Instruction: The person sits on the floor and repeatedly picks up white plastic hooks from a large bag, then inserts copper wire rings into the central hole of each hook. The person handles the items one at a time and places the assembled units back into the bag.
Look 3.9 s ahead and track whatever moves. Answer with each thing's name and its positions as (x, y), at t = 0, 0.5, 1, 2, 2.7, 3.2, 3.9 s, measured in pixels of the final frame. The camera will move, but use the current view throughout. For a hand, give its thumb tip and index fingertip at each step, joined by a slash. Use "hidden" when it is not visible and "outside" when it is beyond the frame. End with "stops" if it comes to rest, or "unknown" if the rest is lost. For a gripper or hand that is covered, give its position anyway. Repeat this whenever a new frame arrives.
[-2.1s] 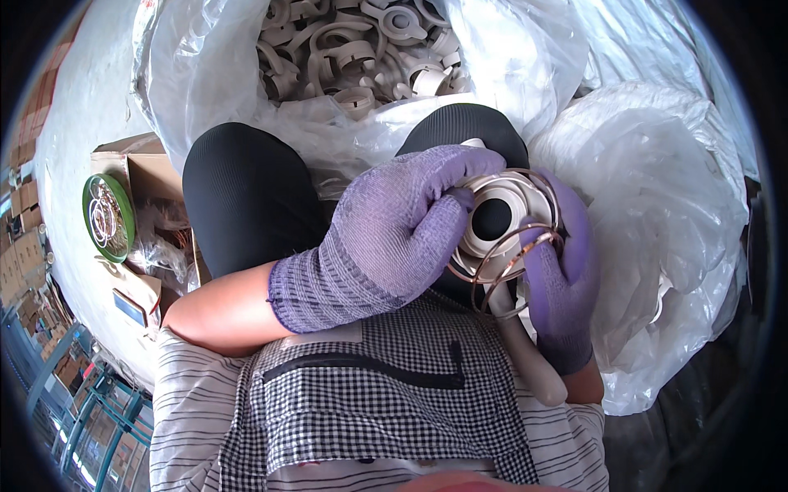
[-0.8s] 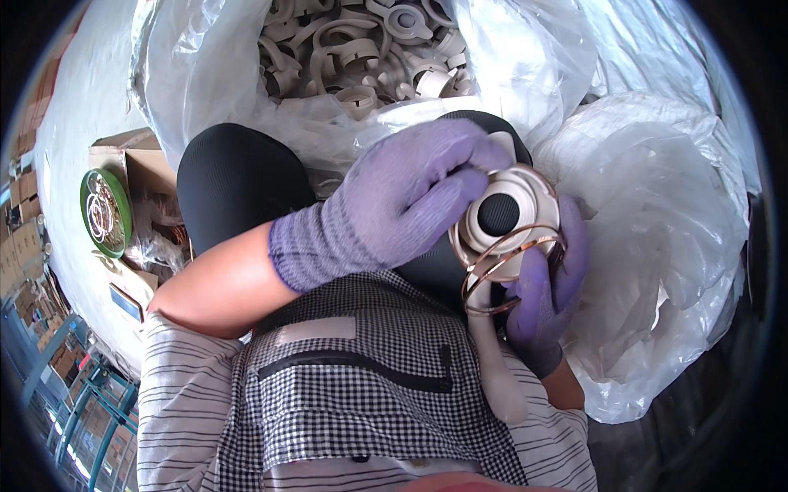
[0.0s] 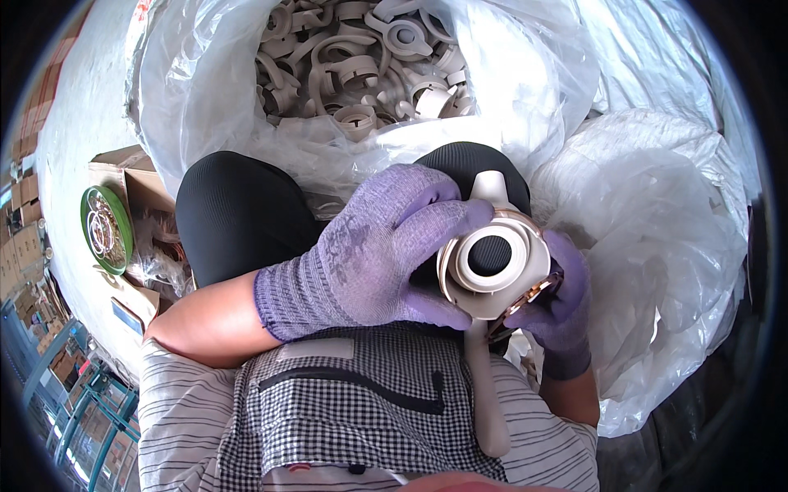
white plastic hook with round collar: (488, 285) (485, 287) (470, 292) (487, 287) (488, 280) (437, 338) (579, 400)
copper ring: (491, 258) (487, 256) (472, 255) (492, 252) (494, 251) (462, 319) (586, 383)
bunch of copper rings: (522, 307) (606, 377) (567, 353) (520, 324) (514, 321) (493, 355) (513, 402)
left hand: (454, 315)/(484, 207) (448, 313)/(480, 203) (431, 307)/(455, 196) (465, 302)/(482, 206) (472, 312)/(507, 190) (455, 399)/(486, 215) (501, 429)/(538, 446)
right hand: (496, 327)/(532, 233) (633, 369)/(629, 359) (577, 337)/(580, 293) (489, 307)/(529, 212) (480, 298)/(524, 197) (469, 301)/(569, 242) (570, 350)/(560, 267)

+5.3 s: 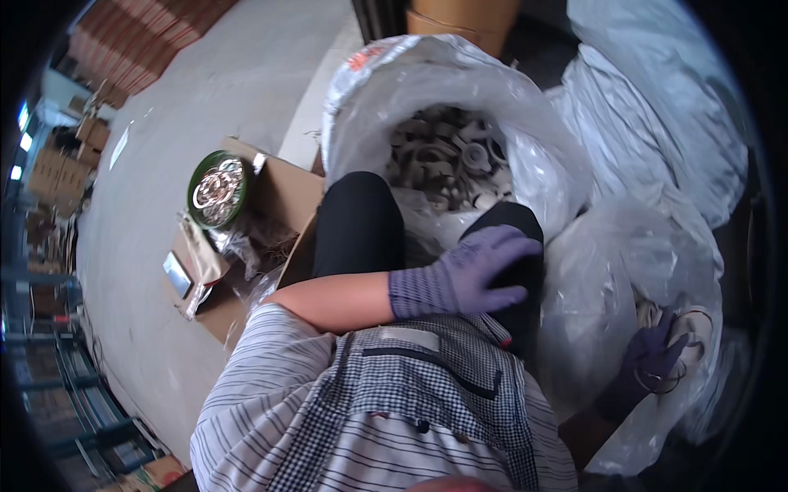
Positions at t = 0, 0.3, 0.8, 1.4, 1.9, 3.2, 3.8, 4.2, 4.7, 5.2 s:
bunch of copper rings: (659, 373) (617, 369) (566, 317) (565, 302) (572, 318) (553, 279) (577, 316) (570, 325) (563, 323) (560, 313)
white plastic hook with round collar: hidden hidden hidden (453, 156) (505, 190) (526, 281) stops
copper ring: hidden hidden hidden hidden hidden (552, 263) (546, 266) (543, 263) (545, 266) (555, 280)
left hand: (522, 298)/(543, 248) (469, 237)/(474, 219) (447, 206)/(445, 201) (435, 147)/(439, 148) (459, 185)/(475, 179) (533, 250)/(528, 246) (526, 246)/(526, 246) (527, 243)/(524, 249) (527, 237)/(526, 246) (545, 278)/(568, 248)
right hand: (681, 332)/(665, 296) (655, 316)/(641, 280) (560, 272)/(544, 253) (559, 258)/(544, 236) (579, 265)/(565, 244) (561, 247)/(567, 229) (594, 287)/(580, 255) (579, 273)/(578, 254) (572, 281)/(569, 278) (558, 285)/(563, 281)

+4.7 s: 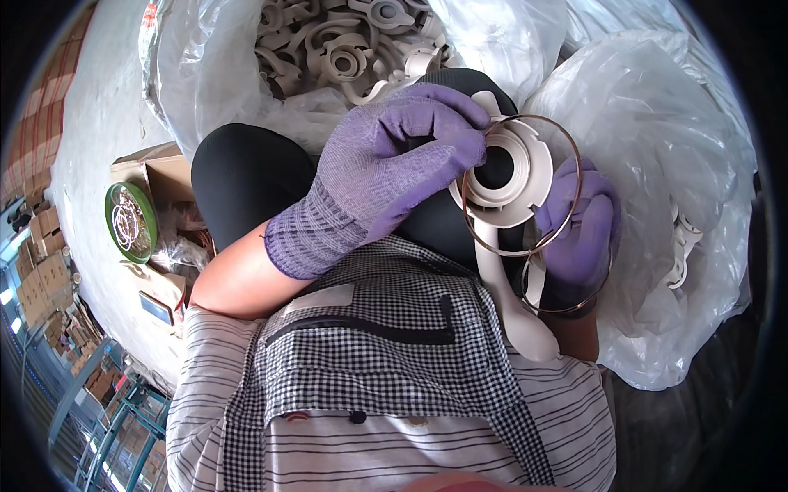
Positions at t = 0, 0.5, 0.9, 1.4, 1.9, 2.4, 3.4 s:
bunch of copper rings: (566, 271) (557, 279) (551, 257) (520, 233) (525, 238) (532, 242) (544, 245)
copper ring: (522, 184) (541, 234) (550, 143) (500, 187) (494, 174) stops
left hand: (469, 150)/(475, 160) (515, 253)/(564, 187) (484, 82)/(488, 42) (455, 186)/(481, 128) (475, 135)/(486, 106) (468, 144)/(481, 121) (456, 143)/(488, 108)
right hand: (576, 190)/(572, 189) (551, 224)/(559, 216) (583, 191)/(560, 170) (525, 179)/(542, 206) (519, 194)/(555, 221) (525, 192)/(554, 208) (521, 226)/(541, 152)

